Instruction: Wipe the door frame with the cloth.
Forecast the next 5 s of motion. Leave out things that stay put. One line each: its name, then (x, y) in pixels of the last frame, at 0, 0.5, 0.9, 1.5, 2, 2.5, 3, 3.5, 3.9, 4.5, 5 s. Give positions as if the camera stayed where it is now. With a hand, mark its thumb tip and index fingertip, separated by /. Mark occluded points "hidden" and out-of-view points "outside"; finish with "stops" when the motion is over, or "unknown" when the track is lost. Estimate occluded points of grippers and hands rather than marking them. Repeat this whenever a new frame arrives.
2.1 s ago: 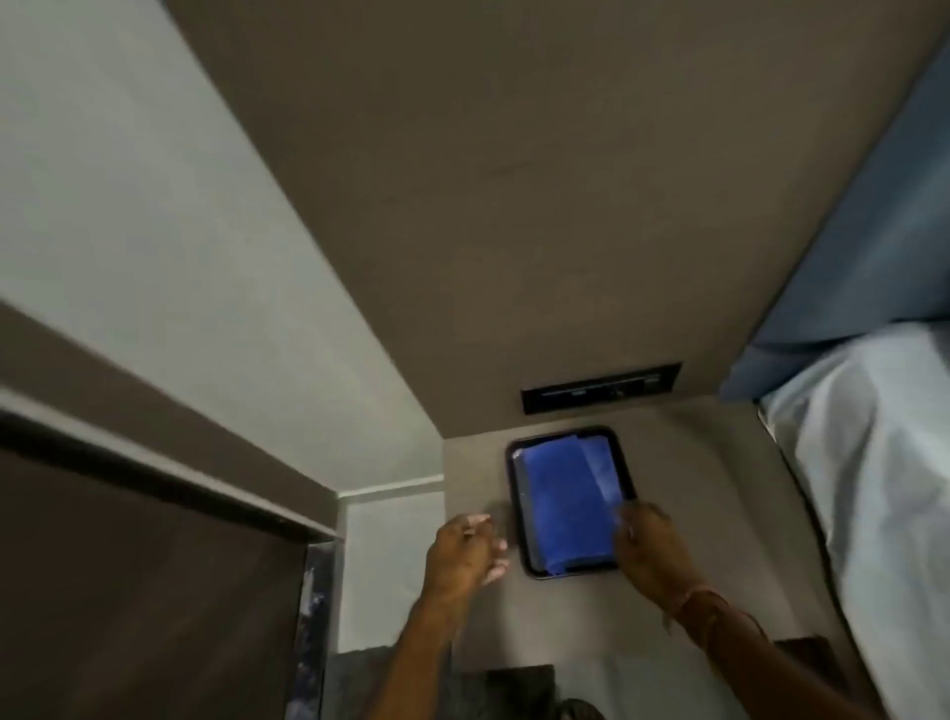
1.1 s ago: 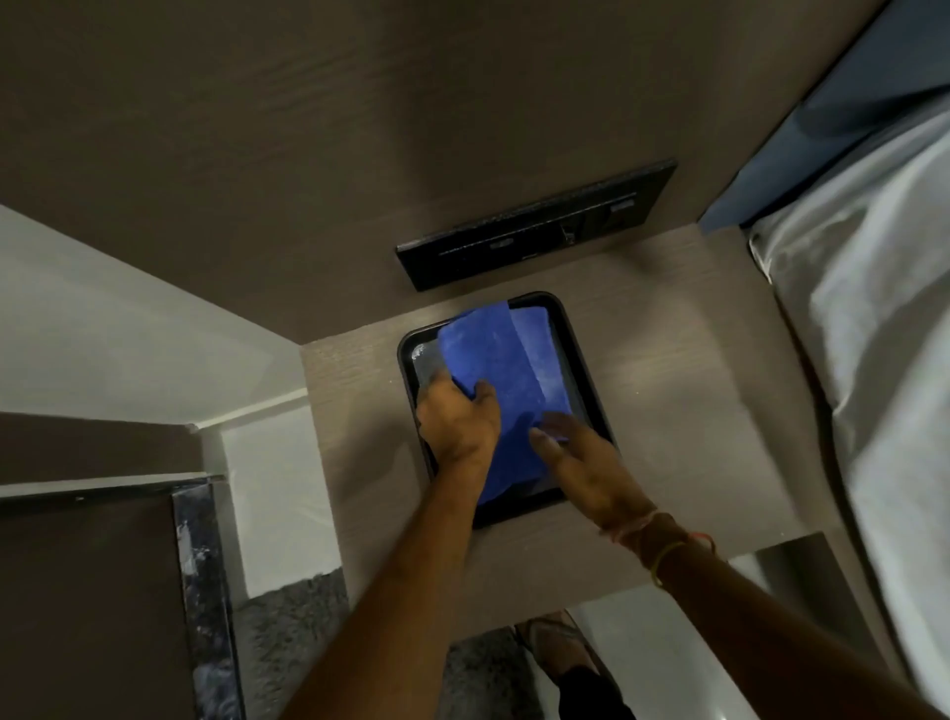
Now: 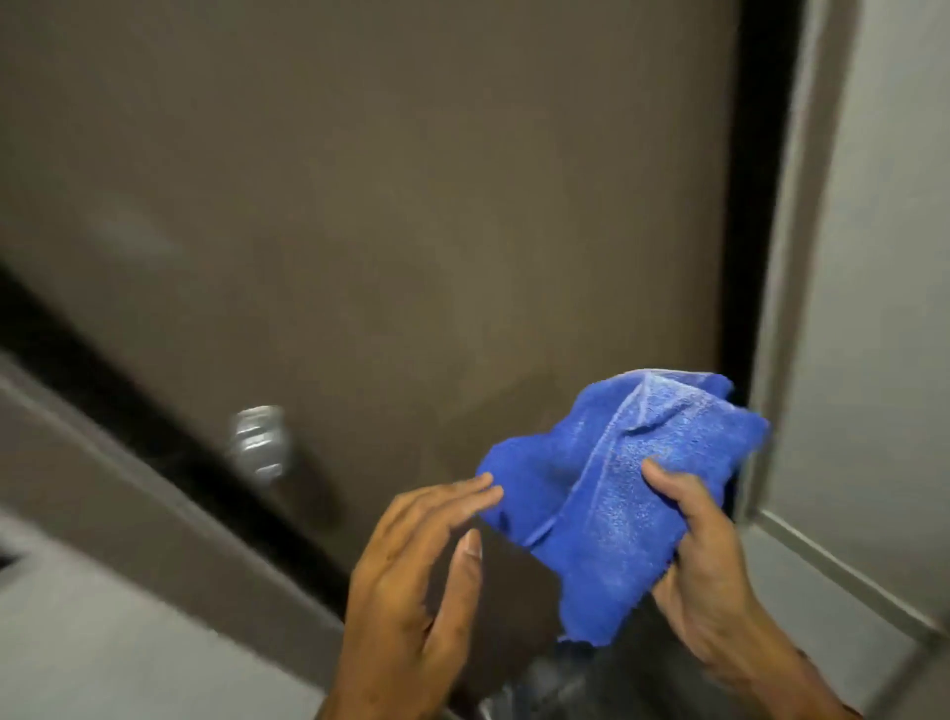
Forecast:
blue cloth: (623, 482) (70, 564) outside outside outside outside outside outside outside outside outside
left hand: (471, 528)/(497, 489) outside outside outside outside outside outside outside outside outside outside
right hand: (652, 469)/(611, 444) (201, 481)/(198, 467) outside outside outside outside outside outside unknown

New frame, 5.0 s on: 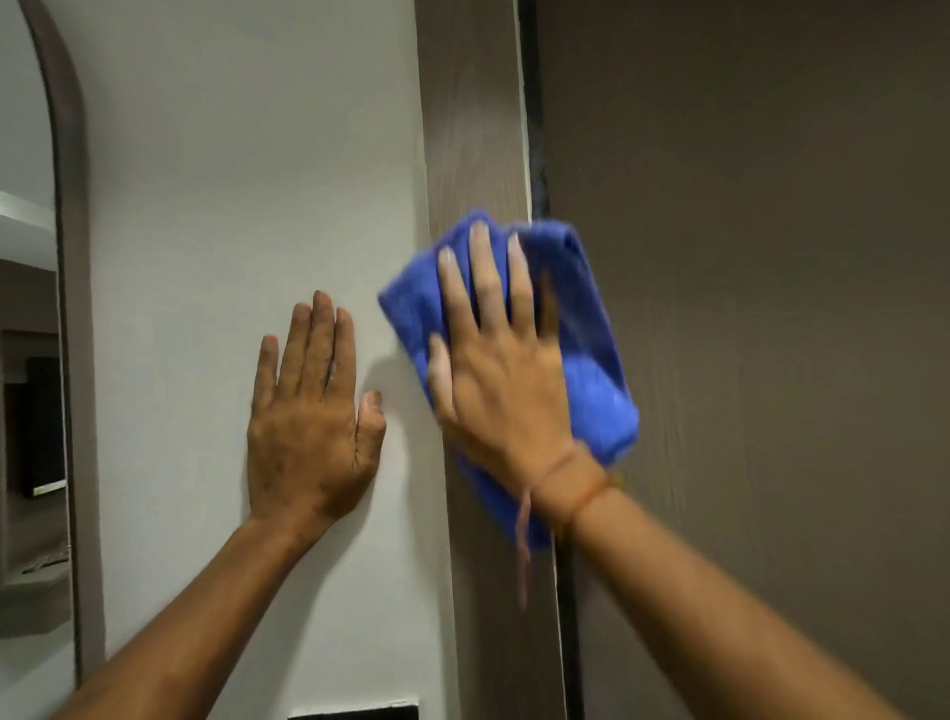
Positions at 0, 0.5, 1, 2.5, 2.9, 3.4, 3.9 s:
blue cloth: (515, 361) (518, 417) (524, 533) (511, 326) (551, 558) outside hidden
left hand: (369, 393)/(336, 313) (371, 392)/(338, 311) (369, 394)/(338, 310) (370, 394)/(339, 312) (383, 427)/(351, 342) outside unknown
right hand: (431, 341)/(455, 255) (433, 407)/(451, 315) (444, 523)/(454, 432) (438, 306)/(440, 222) (568, 494)/(556, 421) unknown

